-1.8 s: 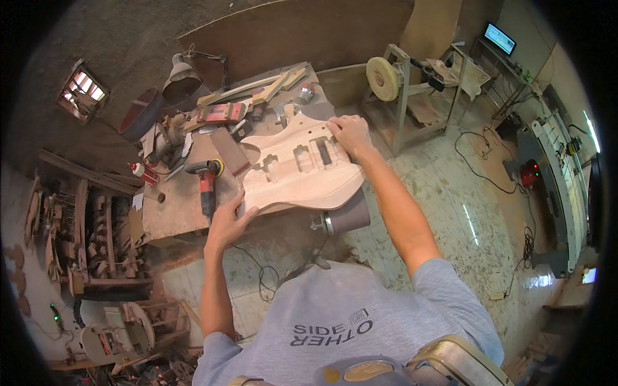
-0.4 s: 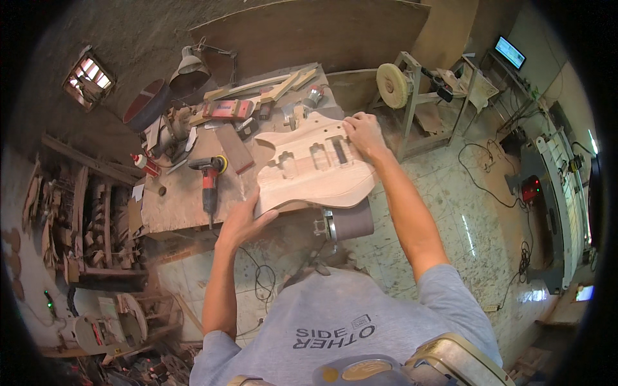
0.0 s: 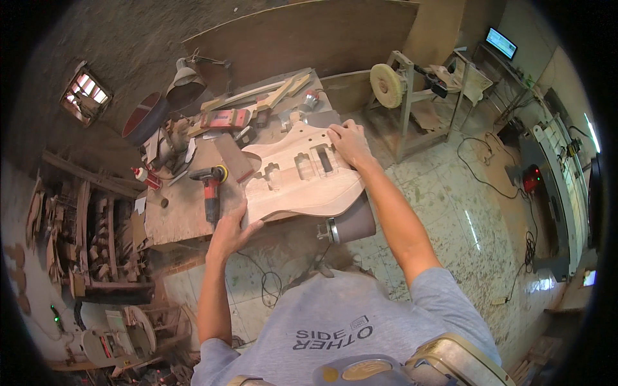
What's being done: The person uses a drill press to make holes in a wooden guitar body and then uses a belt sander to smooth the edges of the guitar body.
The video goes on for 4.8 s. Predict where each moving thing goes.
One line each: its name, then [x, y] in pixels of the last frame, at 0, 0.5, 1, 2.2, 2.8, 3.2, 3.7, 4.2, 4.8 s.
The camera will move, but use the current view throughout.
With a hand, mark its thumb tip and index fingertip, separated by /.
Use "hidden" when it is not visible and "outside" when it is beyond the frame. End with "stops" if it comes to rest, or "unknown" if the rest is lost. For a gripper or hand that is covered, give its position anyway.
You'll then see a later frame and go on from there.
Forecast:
wooden guitar body: [301, 172] [367, 163] [342, 61] [327, 158] [338, 171] [319, 177] [300, 188] [293, 195] [297, 194]
left hand: [261, 224]/[247, 198] [322, 207]/[307, 176] [318, 164]/[330, 163] [241, 91]/[271, 98] [302, 163]/[274, 139] [291, 178]/[258, 162] [266, 189]/[235, 183] [241, 181]/[243, 193] [259, 165]/[243, 170]
right hand: [331, 133]/[331, 129] [400, 131]/[399, 132] [499, 102]/[478, 93] [394, 168]/[381, 137] [379, 151]/[364, 127] [348, 120]/[357, 116] [324, 125]/[332, 118] [313, 129]/[319, 118] [318, 129]/[327, 122]

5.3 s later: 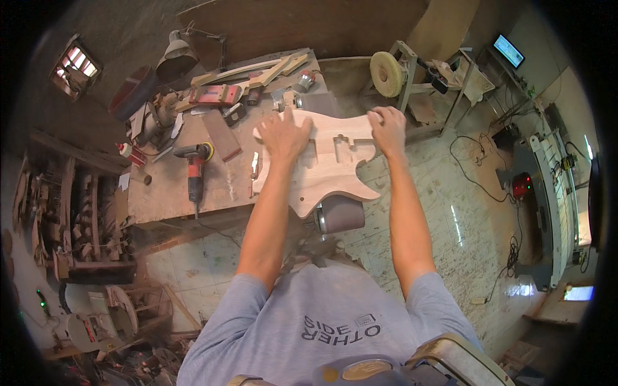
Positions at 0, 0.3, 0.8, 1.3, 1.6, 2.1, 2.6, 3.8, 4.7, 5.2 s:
wooden guitar body: [323, 157] [366, 158] [369, 148] [318, 157] [290, 169] [286, 178] [276, 183] [306, 162] [367, 156] [356, 151]
left hand: [309, 121]/[285, 108] [358, 119]/[338, 104] [363, 113]/[339, 100] [297, 125]/[268, 118] [253, 142]/[236, 143] [247, 151]/[236, 150] [238, 158]/[227, 159] [271, 134]/[251, 130] [351, 119]/[331, 105] [340, 117]/[319, 103]
right hand: [369, 116]/[375, 111] [421, 131]/[425, 124] [421, 114]/[429, 113] [356, 100]/[369, 94] [326, 99]/[337, 91] [323, 106]/[336, 97] [313, 109]/[326, 100] [349, 103]/[362, 97] [417, 119]/[427, 119] [406, 112]/[420, 112]

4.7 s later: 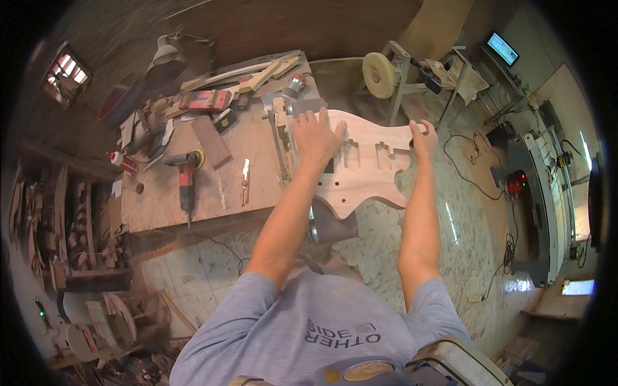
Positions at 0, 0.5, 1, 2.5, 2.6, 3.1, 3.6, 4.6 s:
wooden guitar body: [359, 161] [348, 156] [293, 164] [346, 160] [357, 159] [367, 155] [306, 160] [277, 186]
left hand: [342, 125]/[321, 110] [330, 123]/[309, 109] [266, 136]/[243, 126] [327, 122]/[304, 112] [340, 122]/[318, 110] [352, 122]/[330, 107] [284, 134]/[257, 126] [240, 165]/[220, 155]
right hand: [410, 122]/[420, 121] [399, 115]/[413, 115] [339, 107]/[354, 100] [398, 120]/[412, 117] [408, 125]/[421, 123] [418, 125]/[430, 125] [350, 107]/[369, 98] [306, 116]/[324, 101]

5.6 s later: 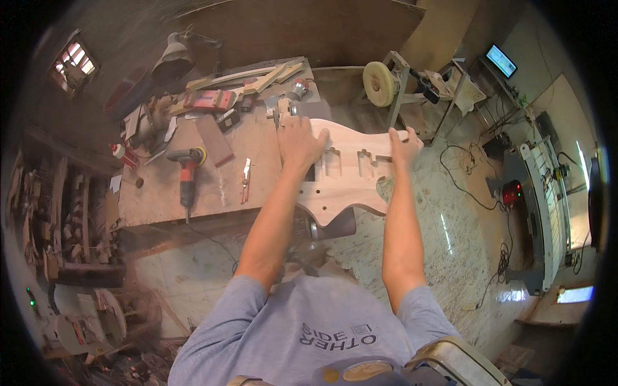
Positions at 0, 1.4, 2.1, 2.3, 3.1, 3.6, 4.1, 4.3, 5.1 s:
wooden guitar body: [341, 169] [289, 171] [273, 186] [271, 184] [329, 167] [367, 166] [359, 165] [347, 163] [280, 178]
left hand: [324, 132]/[305, 123] [268, 144]/[244, 136] [244, 165]/[222, 156] [240, 161]/[219, 153] [315, 132]/[290, 120] [363, 133]/[343, 119] [353, 130]/[333, 115] [337, 129]/[315, 114] [248, 151]/[235, 142]
right hand: [391, 130]/[407, 127] [332, 116]/[348, 105] [307, 120]/[323, 108] [302, 116]/[317, 103] [378, 125]/[394, 121] [423, 145]/[432, 145] [415, 136]/[424, 136] [395, 127]/[413, 128] [316, 117]/[338, 105]

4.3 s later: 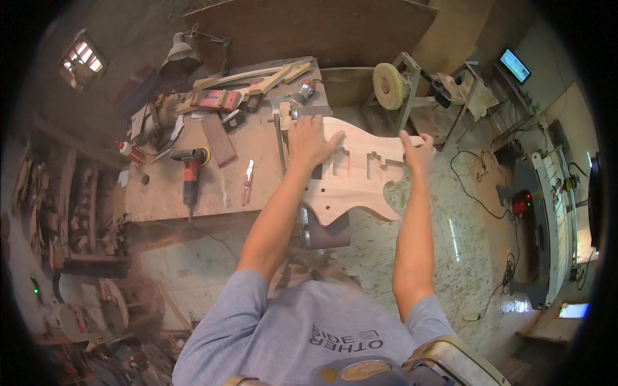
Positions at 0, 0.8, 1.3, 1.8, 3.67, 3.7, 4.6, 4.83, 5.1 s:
wooden guitar body: [351, 169] [281, 182] [269, 194] [326, 172] [384, 104] [383, 104] [376, 98] stops
left hand: [341, 135]/[319, 118] [249, 154]/[238, 144] [235, 168]/[225, 157] [297, 146]/[283, 133] [317, 153]/[331, 124] [317, 154]/[330, 124] [302, 147]/[312, 122] [298, 146]/[313, 120] [269, 129]/[314, 115]
right hand: [403, 134]/[422, 135] [320, 121]/[344, 108] [305, 127]/[330, 113] [368, 123]/[389, 115] [493, 162]/[504, 168] [492, 162]/[503, 168] [496, 165]/[513, 168] [497, 166]/[515, 166] [497, 167]/[506, 153]

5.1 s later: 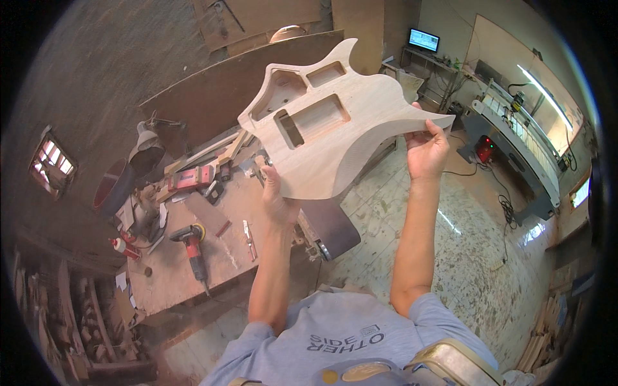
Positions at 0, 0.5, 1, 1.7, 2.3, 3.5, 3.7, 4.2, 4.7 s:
wooden guitar body: [328, 121] [347, 125] [367, 120] [370, 121] [371, 127] [379, 136] [378, 139] [374, 148] [371, 141]
left hand: [265, 168]/[291, 149] [274, 168]/[311, 147] [317, 158]/[327, 147] [328, 161]/[335, 160] [340, 165]/[339, 160] [337, 193]/[333, 177] [344, 184]/[330, 160] [345, 174]/[330, 151] [328, 169]/[322, 155]
right hand: [431, 119]/[433, 107] [380, 154]/[363, 142] [400, 153]/[382, 138] [407, 150]/[391, 132] [427, 138]/[398, 120] [431, 143]/[404, 127] [431, 144]/[403, 130] [426, 149]/[393, 135] [401, 150]/[393, 140]

